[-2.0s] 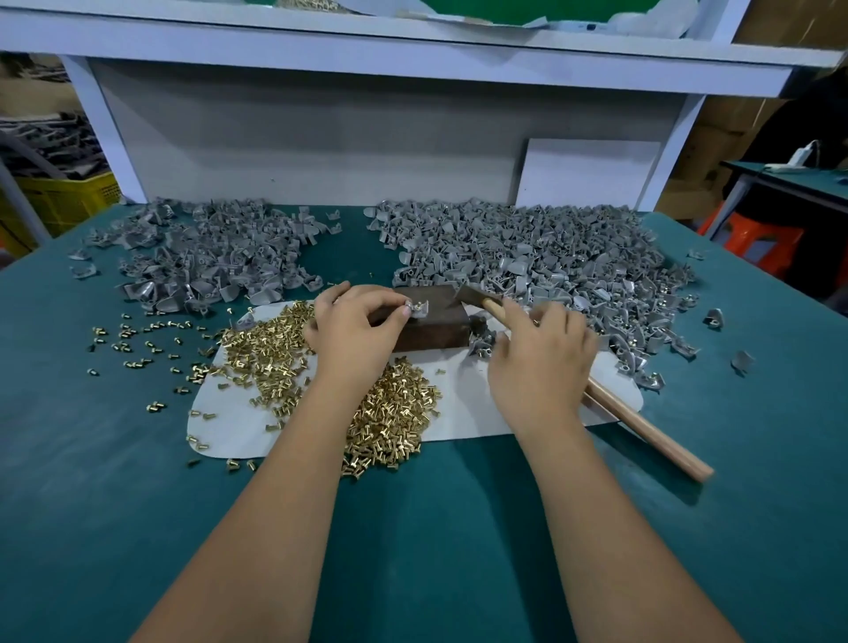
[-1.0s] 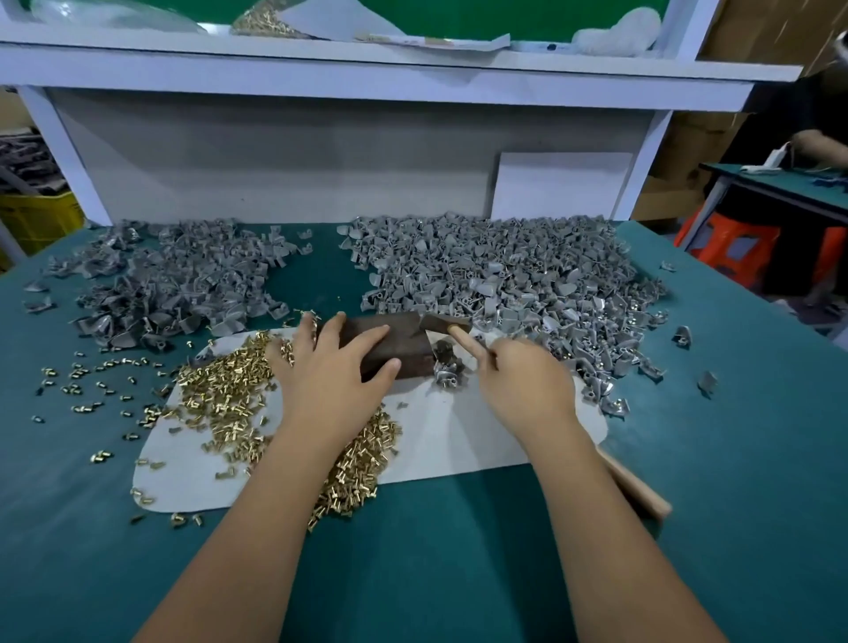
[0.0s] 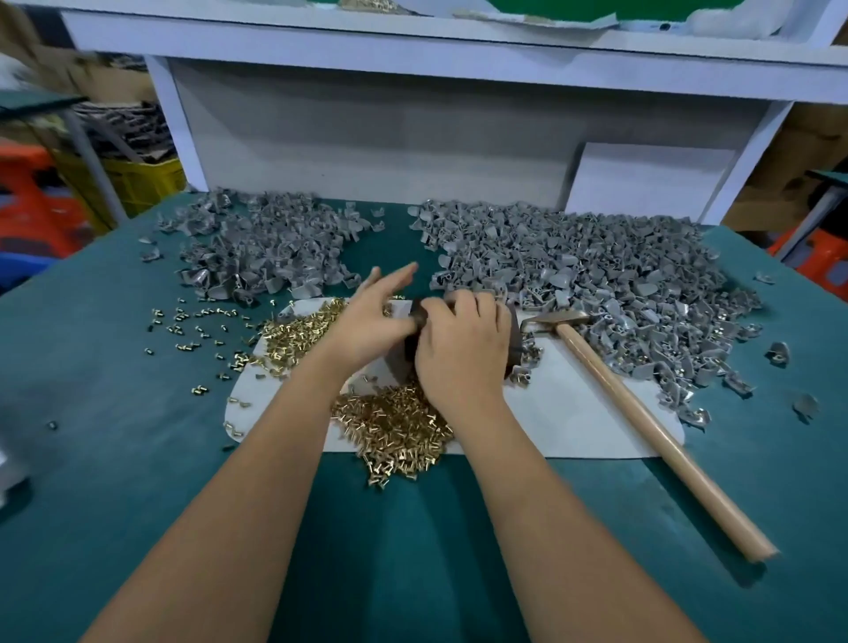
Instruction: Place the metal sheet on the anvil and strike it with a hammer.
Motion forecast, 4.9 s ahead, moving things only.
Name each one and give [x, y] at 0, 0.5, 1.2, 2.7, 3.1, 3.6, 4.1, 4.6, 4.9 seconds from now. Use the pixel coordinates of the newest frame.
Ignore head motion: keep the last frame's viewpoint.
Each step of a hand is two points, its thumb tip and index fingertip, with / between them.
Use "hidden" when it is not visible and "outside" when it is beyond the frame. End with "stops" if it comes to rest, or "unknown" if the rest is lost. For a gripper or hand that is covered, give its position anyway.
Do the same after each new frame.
handful of gray metal pieces: [294, 274] [301, 263] [373, 285] [324, 300] stops
small brass rivet: hidden hidden hidden hidden hidden hidden [430, 383] [461, 307] [458, 309]
left hand: [418, 323]/[418, 263] [359, 274]/[325, 241] [381, 275]/[375, 278] [458, 301]/[465, 301] [446, 320]/[469, 305] [446, 313]/[461, 300] [447, 311]/[455, 299] [451, 310]/[453, 307] [450, 309]/[452, 307]
right hand: [435, 319]/[433, 311] [425, 332]/[414, 325] [425, 330]/[414, 327] [478, 314]/[471, 305] [470, 303]/[466, 302] [432, 395]/[438, 391] [434, 384]/[427, 386] [466, 303]/[459, 303] [460, 304]/[455, 310]

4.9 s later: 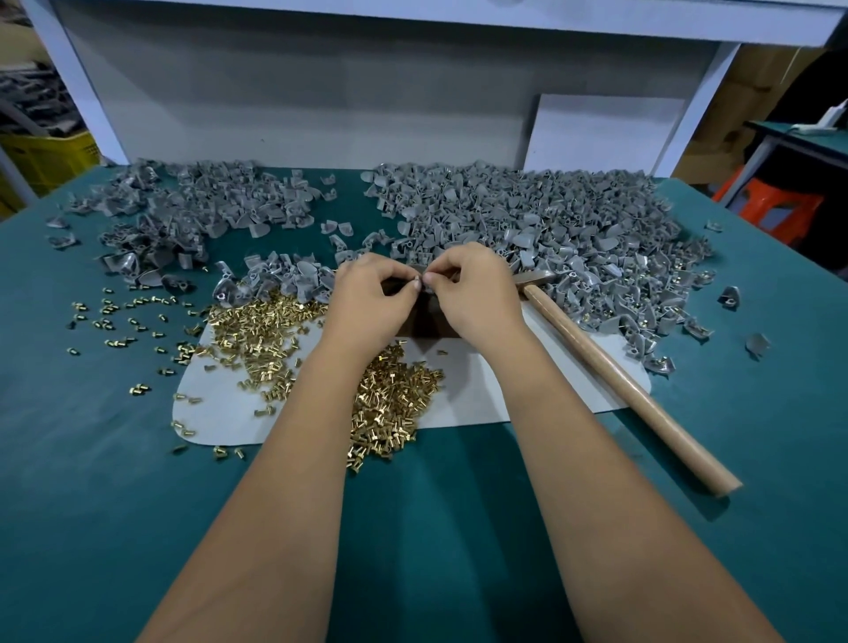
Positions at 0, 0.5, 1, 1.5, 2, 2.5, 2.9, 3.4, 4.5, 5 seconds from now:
hammer with wooden handle: [612, 375] [612, 375] [612, 375] [612, 375] [612, 375] [612, 375] [612, 375] [609, 374] [563, 334] [559, 332]
right hand: [425, 272]/[420, 278] [428, 271]/[425, 281] [439, 258]/[434, 283] [430, 274]/[425, 277] [432, 277]/[425, 280] [430, 276]/[427, 281] [429, 274]/[429, 281] [525, 276]/[511, 271] [512, 298]/[513, 240] [528, 282]/[528, 314]

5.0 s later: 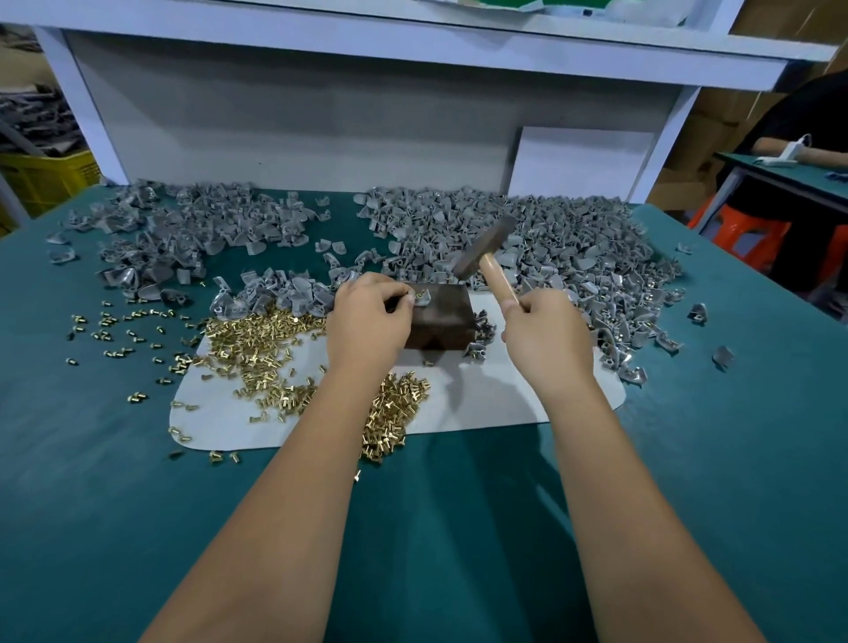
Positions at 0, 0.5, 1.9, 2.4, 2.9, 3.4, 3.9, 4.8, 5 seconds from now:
hammer with wooden handle: [541, 345] [553, 341] [506, 356] [510, 373] [507, 374] [551, 363] [558, 395] stops
right hand: [510, 296]/[510, 327] [527, 302]/[529, 319] [484, 320]/[477, 275] [486, 332]/[483, 297] [480, 334]/[476, 298] [527, 335]/[510, 325] [418, 285]/[413, 290] stops

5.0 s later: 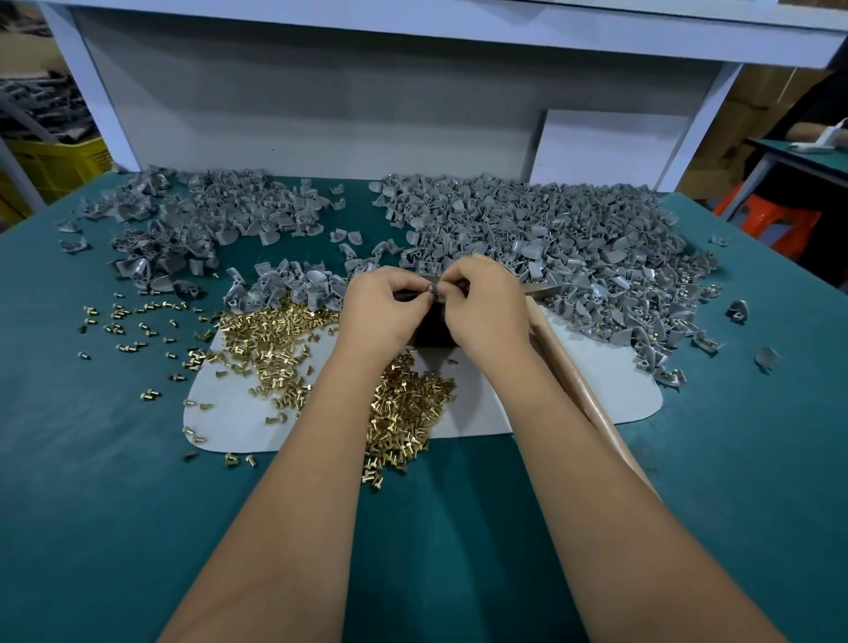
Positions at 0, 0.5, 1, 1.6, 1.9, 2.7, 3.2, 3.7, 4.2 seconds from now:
hammer with wooden handle: [588, 396] [588, 396] [588, 396] [588, 396] [588, 396] [585, 387] [601, 337] [593, 350] [589, 371]
right hand: [443, 282]/[439, 290] [449, 285]/[443, 292] [462, 277]/[444, 280] [444, 282]/[439, 289] [447, 284]/[444, 292] [540, 331]/[557, 337] [558, 294]/[554, 244] [531, 294]/[514, 229] [524, 316]/[501, 258]

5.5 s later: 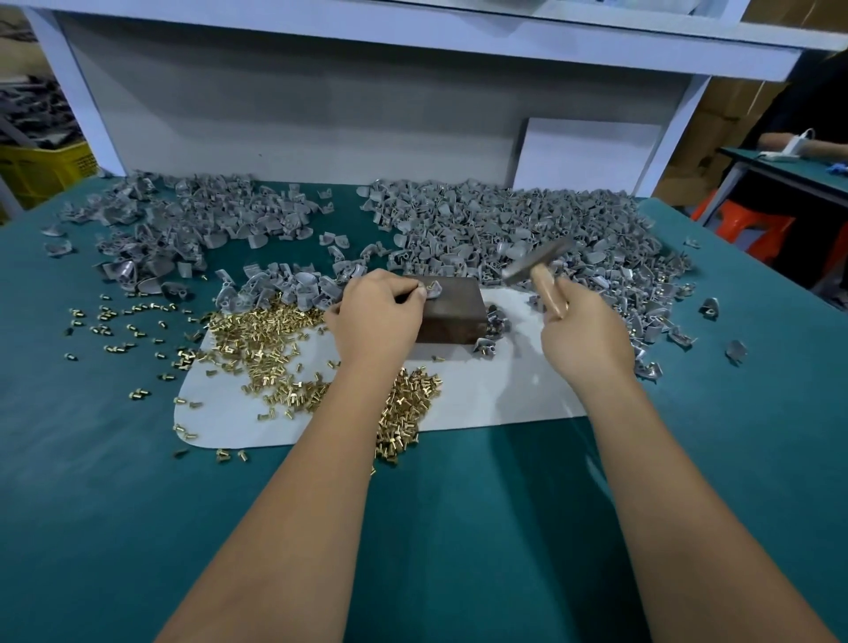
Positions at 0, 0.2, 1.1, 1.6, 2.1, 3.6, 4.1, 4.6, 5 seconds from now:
hammer with wooden handle: [590, 351] [586, 370] [581, 392] [581, 392] [581, 392] [574, 331] [571, 344] [574, 344] [565, 333]
right hand: [563, 318]/[545, 292] [543, 301]/[545, 299] [438, 281]/[432, 283] [436, 279]/[435, 284] [439, 279]/[433, 286] [516, 285]/[523, 263] [508, 291]/[495, 233] [503, 294]/[477, 238] [505, 283]/[486, 216]

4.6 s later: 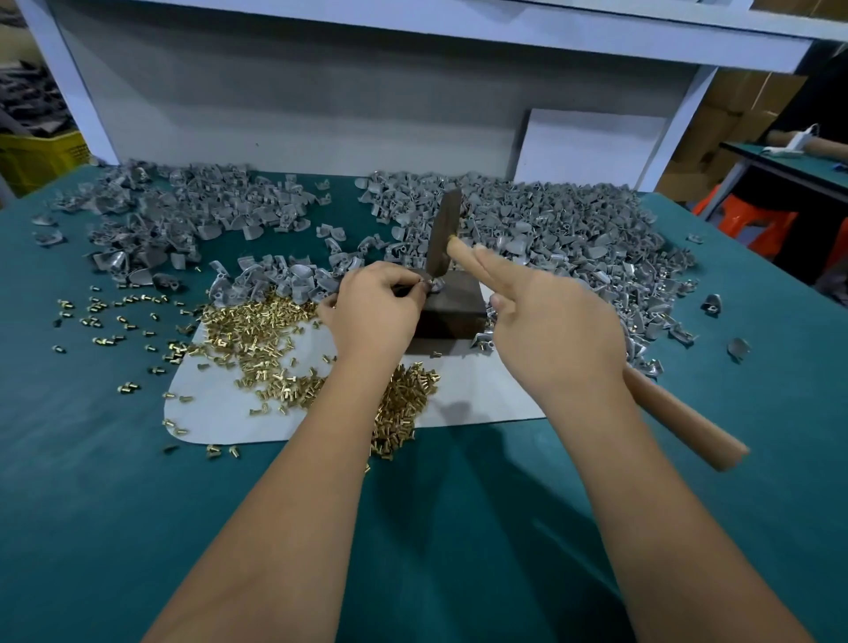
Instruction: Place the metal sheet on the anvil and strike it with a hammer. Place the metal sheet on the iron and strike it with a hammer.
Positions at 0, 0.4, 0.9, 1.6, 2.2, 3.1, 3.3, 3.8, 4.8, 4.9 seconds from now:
hammer with wooden handle: [576, 341] [568, 329] [571, 331] [575, 372] stops
small gray metal piece: [433, 284] [435, 283] [432, 280] [442, 285] [461, 278] hidden hidden hidden hidden hidden
small gray metal piece: hidden hidden hidden hidden hidden hidden [292, 291] [293, 269] [402, 285] [404, 285]
left hand: [420, 276]/[425, 276] [423, 276]/[423, 276] [419, 274]/[427, 283] [429, 277]/[433, 278] [424, 263]/[440, 259] [285, 293]/[304, 280] [282, 291]/[297, 278] [286, 273]/[295, 259] [393, 278]/[405, 264] [393, 278]/[405, 257]
right hand: [503, 289]/[477, 230] [505, 277]/[487, 208] [539, 283]/[532, 240] [474, 304]/[467, 287] [469, 272]/[463, 256] [331, 353]/[330, 337] [353, 355]/[345, 347] [360, 373]/[376, 367] [428, 293]/[421, 286] [443, 284]/[429, 265]

